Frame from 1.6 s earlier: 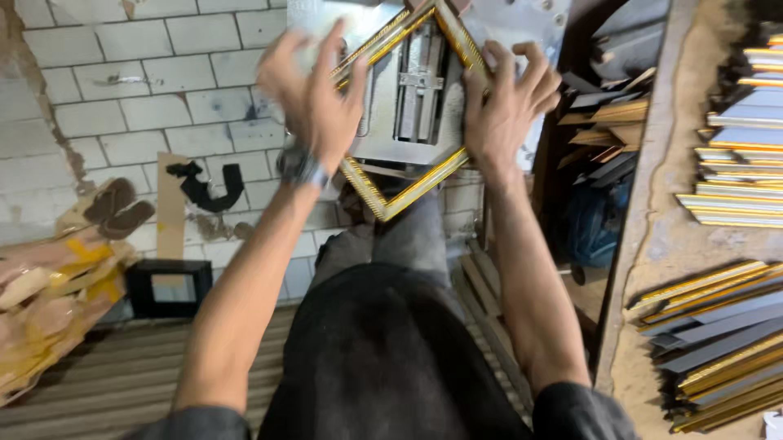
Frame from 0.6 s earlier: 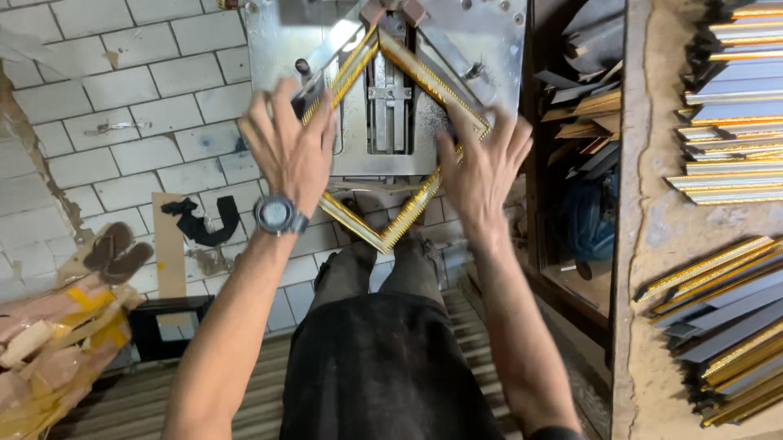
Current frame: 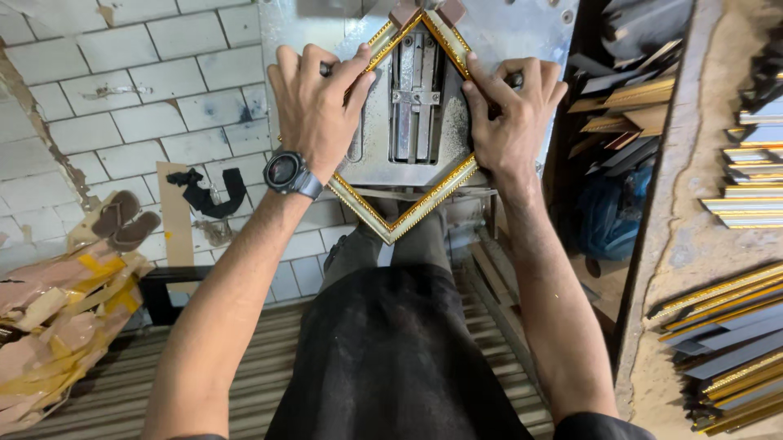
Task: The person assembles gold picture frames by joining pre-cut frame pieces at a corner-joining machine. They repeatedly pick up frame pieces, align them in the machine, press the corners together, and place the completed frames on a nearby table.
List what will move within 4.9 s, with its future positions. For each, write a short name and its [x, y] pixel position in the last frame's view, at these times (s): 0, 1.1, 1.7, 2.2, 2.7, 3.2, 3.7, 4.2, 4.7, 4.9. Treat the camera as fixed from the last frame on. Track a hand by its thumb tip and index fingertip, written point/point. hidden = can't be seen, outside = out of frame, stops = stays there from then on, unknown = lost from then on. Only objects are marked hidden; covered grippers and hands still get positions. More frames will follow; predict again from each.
gold picture frame: [404, 125] [392, 98] [735, 194] outside outside stops
long gold frame strip: hidden hidden hidden outside outside [506, 153] [365, 17] [380, 29] outside [382, 11]
short gold frame strip: hidden hidden hidden hidden outside outside [474, 63] [459, 30] outside [459, 15]
left hand: [371, 72]/[366, 51] [347, 94]/[280, 78] [671, 196]/[663, 167] outside outside [494, 166]/[503, 137] [367, 62]/[363, 32] [374, 53]/[373, 21] [380, 32]/[374, 7] [377, 44]/[374, 18]
right hand: [466, 85]/[475, 60] [490, 86]/[512, 45] [772, 303]/outside outside outside outside [488, 124]/[498, 87] [480, 55]/[486, 24] [483, 42]/[500, 19] [476, 58]/[493, 46]

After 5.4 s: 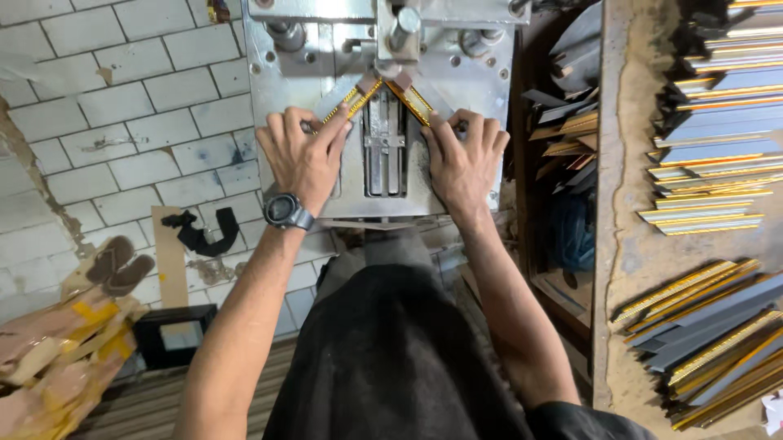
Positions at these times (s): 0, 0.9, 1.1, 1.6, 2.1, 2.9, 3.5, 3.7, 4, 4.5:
long gold frame strip: [349, 106] outside stops
short gold frame strip: [416, 104] [724, 262] stops
long gold frame strip: hidden hidden [778, 185] [749, 194] [447, 186] [348, 118] [346, 131] [346, 136] [350, 121] [364, 201]
short gold frame strip: hidden hidden outside outside [594, 261] [414, 108] [411, 122] [415, 126] [419, 118] [411, 200]
left hand: [343, 127]/[339, 112] [720, 252]/[723, 222] [743, 204]/[759, 172] [714, 206]/[724, 186] [428, 214]/[421, 192] [345, 143]/[341, 120] [347, 141]/[341, 124] [348, 160]/[343, 144] [348, 154]/[345, 139] [364, 222]/[359, 207]
right hand: [421, 128]/[430, 113] [774, 343]/outside [779, 387]/outside outside [579, 295]/[606, 273] [433, 137]/[433, 113] [427, 142]/[443, 141] [424, 157]/[439, 156] [429, 149]/[441, 147] [426, 218]/[431, 202]

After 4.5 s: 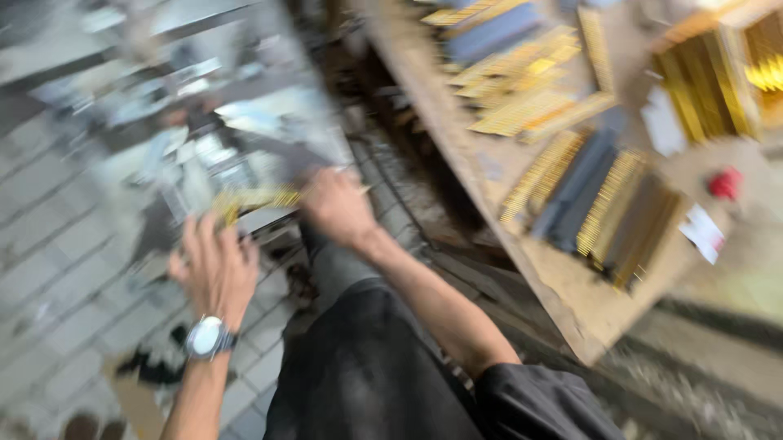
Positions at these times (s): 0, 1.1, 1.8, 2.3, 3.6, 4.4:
long gold frame strip: [596, 51] [614, 105] [269, 128] [265, 119] [220, 168] [256, 286]
short gold frame strip: [569, 119] hidden [310, 229] [308, 222] [299, 155] [209, 182]
long gold frame strip: [226, 214] [249, 298] [225, 268] [226, 252] [288, 262] [275, 152]
short gold frame strip: [275, 198] [209, 195] [186, 157] [188, 141] [205, 259] [319, 239]
left hand: [245, 235]/[231, 224] [210, 246]/[194, 219] [196, 173]/[179, 159] [195, 163]/[178, 150] [214, 257]/[192, 259] [218, 203]/[199, 184]
right hand: [298, 208]/[293, 192] [619, 79]/[642, 57] [275, 147]/[269, 128] [274, 134]/[264, 116] [283, 155]/[252, 125] [308, 189]/[311, 167]

